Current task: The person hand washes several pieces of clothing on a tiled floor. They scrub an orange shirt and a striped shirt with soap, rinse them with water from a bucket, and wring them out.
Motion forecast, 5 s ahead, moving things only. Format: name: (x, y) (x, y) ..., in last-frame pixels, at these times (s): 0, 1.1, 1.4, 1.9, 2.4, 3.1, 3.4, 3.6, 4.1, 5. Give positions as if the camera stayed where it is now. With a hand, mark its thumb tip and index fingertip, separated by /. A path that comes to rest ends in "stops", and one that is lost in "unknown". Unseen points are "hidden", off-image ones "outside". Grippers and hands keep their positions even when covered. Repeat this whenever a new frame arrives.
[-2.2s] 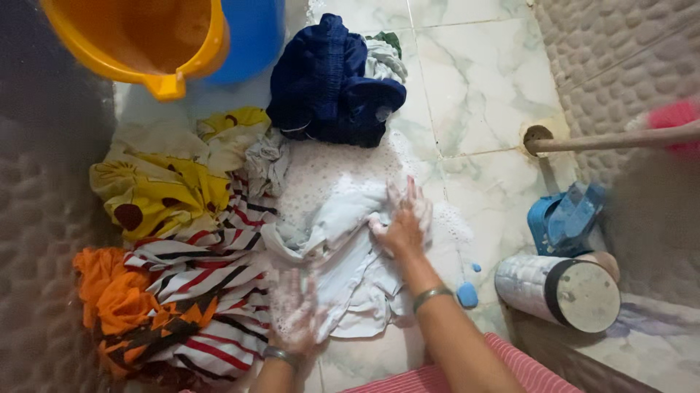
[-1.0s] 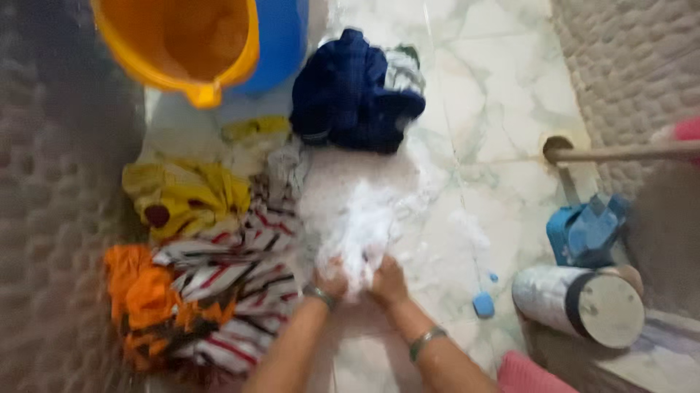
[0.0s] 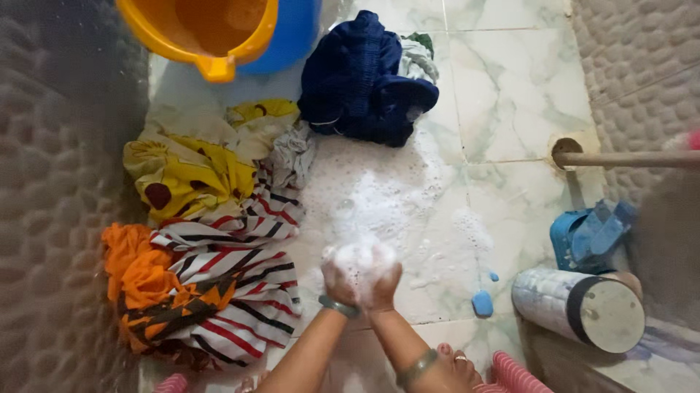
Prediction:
white garment: (361, 262) (356, 269) (367, 253) (360, 196) (407, 184) (419, 169) stops
orange plastic mug: (200, 22) (200, 22) (200, 22) (200, 22) (200, 22) (200, 22) (200, 22) (200, 22) outside hidden
left hand: (359, 256)/(350, 243) (343, 232)/(344, 226) (342, 208)/(344, 205) (368, 199)/(351, 183) (434, 224)/(420, 190) (330, 218)/(320, 210) (278, 197)/(274, 187) (285, 202)/(283, 189) (233, 155)/(227, 142) (278, 289)/(255, 251)
right hand: (364, 259)/(365, 252) (360, 267)/(373, 242) (373, 268)/(391, 245) (380, 211)/(386, 215) (456, 182)/(467, 178) (388, 198)/(396, 187) (325, 130)/(319, 144) (282, 29)/(287, 55) (165, 108)/(162, 92) unknown

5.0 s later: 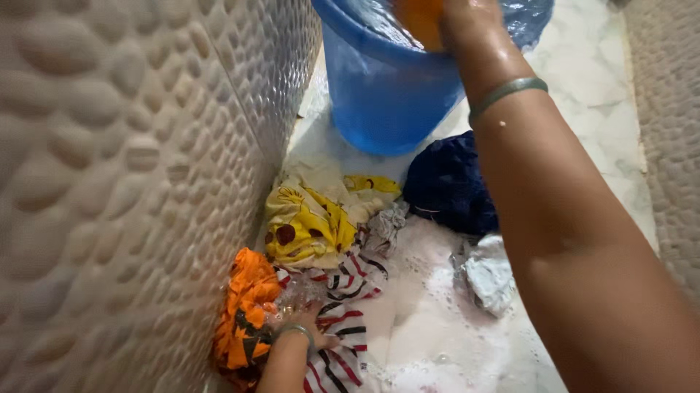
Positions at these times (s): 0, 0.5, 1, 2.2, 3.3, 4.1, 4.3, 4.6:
orange shirt with black pattern: (247, 311) (247, 311) (247, 311) (272, 319) (405, 315) (450, 291) (461, 290) (492, 276)
left hand: (339, 346)/(318, 300) (334, 338)/(316, 290) (326, 271)/(324, 260) (304, 264)/(294, 268) (430, 377)/(409, 328) (469, 280)/(440, 245) (459, 314)/(430, 245) (426, 283)/(426, 271)

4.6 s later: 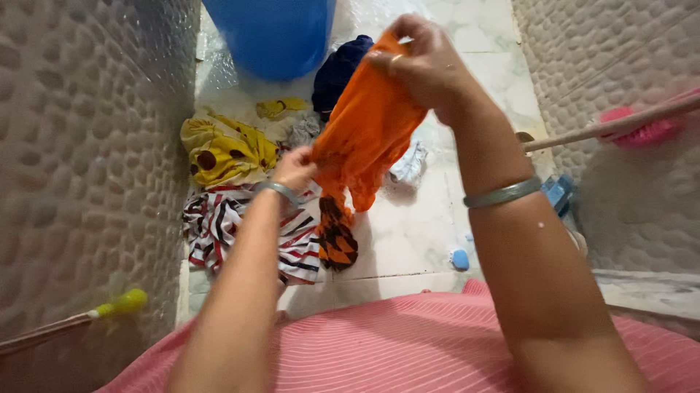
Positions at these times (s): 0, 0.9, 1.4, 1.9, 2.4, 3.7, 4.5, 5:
orange shirt with black pattern: (363, 131) (355, 209) (352, 208) (355, 209) (361, 215) stops
blue soap bar: (459, 259) (459, 259) (448, 249) hidden hidden (332, 215) hidden hidden
left hand: (325, 164)/(326, 157) (322, 196)/(304, 178) (332, 247)/(335, 239) (351, 274)/(321, 224) (331, 290)/(317, 246) (335, 292)/(318, 259) (336, 294)/(317, 252) (337, 292)/(319, 252)
right hand: (372, 57)/(381, 45) (439, 149)/(444, 164) (442, 256)/(451, 249) (361, 208)/(357, 202) (331, 247)/(338, 250) (316, 248)/(313, 226) (323, 246)/(321, 229) (321, 245)/(326, 241)

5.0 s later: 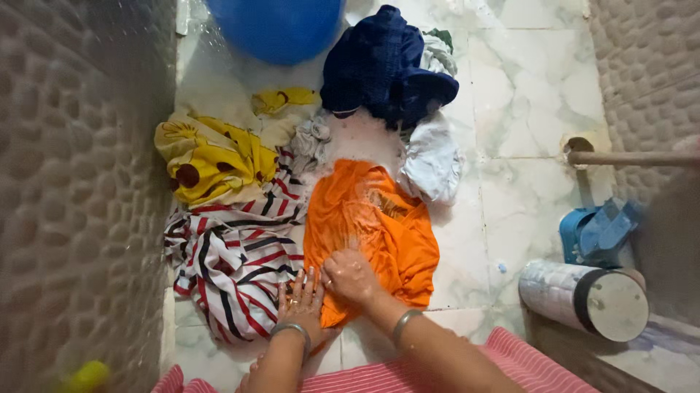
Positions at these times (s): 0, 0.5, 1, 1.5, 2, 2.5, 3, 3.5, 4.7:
blue soap bar: hidden hidden hidden (332, 261) (337, 251) (338, 247) (339, 243) hidden (355, 220)
left hand: (339, 333)/(321, 279) (343, 332)/(321, 276) (342, 339)/(320, 282) (341, 328)/(322, 277) (341, 331)/(320, 275) (340, 334)/(319, 276) (340, 331)/(318, 276) (341, 332)/(322, 272) (369, 224)/(361, 224)
right hand: (323, 273)/(330, 269) (337, 244)/(346, 221) (345, 247)/(348, 245) (340, 247)/(351, 217) (344, 201)/(356, 177) (320, 243)/(331, 215) (327, 273)/(319, 249) (340, 253)/(342, 237) (537, 233)/(571, 233)

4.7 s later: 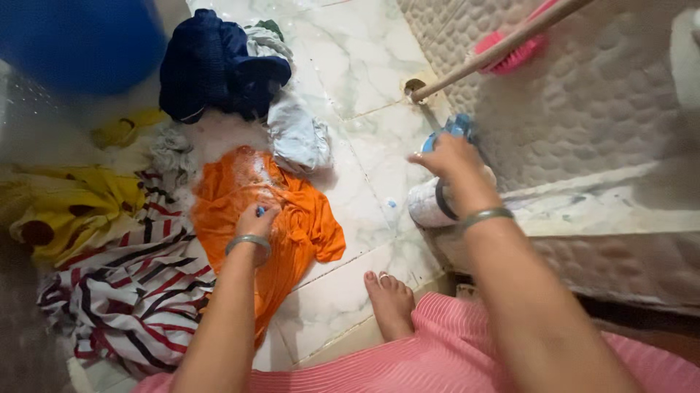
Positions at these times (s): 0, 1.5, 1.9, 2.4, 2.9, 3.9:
blue soap bar: (261, 211) (251, 229) (251, 229) (251, 229) (251, 229) (263, 227)
white detergent jar: (435, 202) (368, 175) (382, 178) (377, 172) (382, 172) (382, 167)
round black-rimmed jar lid: (448, 196) (385, 168) (401, 176) (415, 175) (411, 235) (429, 252)
left hand: (278, 209)/(271, 213) (373, 207)/(370, 151) (376, 208)/(382, 157) (371, 206)/(355, 146) (386, 204)/(350, 153) (266, 240)/(258, 219)
right hand: (410, 159)/(437, 149) (377, 204)/(381, 144) (376, 166)/(406, 137) (416, 206)/(392, 156) (430, 231)/(433, 223) (397, 182)/(389, 178)

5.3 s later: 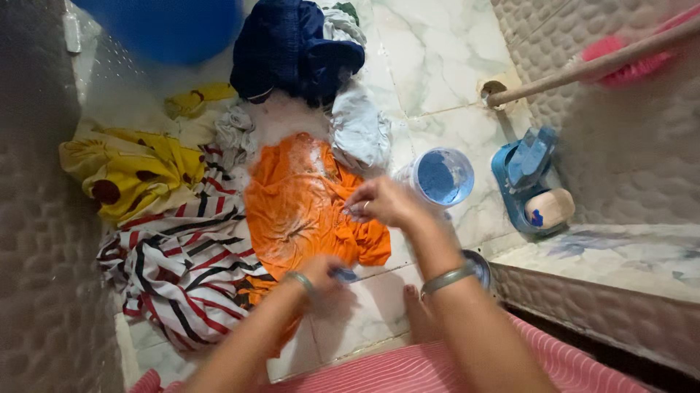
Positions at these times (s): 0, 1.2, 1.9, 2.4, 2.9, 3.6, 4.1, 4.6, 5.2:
orange shirt with black pattern: (306, 218) (275, 222) (288, 194) (277, 200) (291, 217) (312, 212) (324, 217) (325, 209) (323, 207)
blue soap bar: (342, 274) (344, 306) (344, 306) (344, 306) (344, 306) (344, 306) (344, 306) (354, 293) hidden
left hand: (346, 287)/(350, 274) (295, 277)/(243, 231) (303, 190)/(297, 181) (286, 196)/(290, 187) (285, 253)/(267, 218) (258, 220)/(255, 213) (278, 215)/(270, 211) (346, 314)/(346, 312) (276, 314)/(284, 298)
right hand: (354, 208)/(348, 206) (297, 210)/(301, 213) (331, 187)/(315, 188) (309, 191)/(295, 191) (331, 184)/(334, 176) (315, 201)/(332, 207) (322, 204)/(318, 182) (310, 164)/(319, 165) (328, 167)/(327, 160)

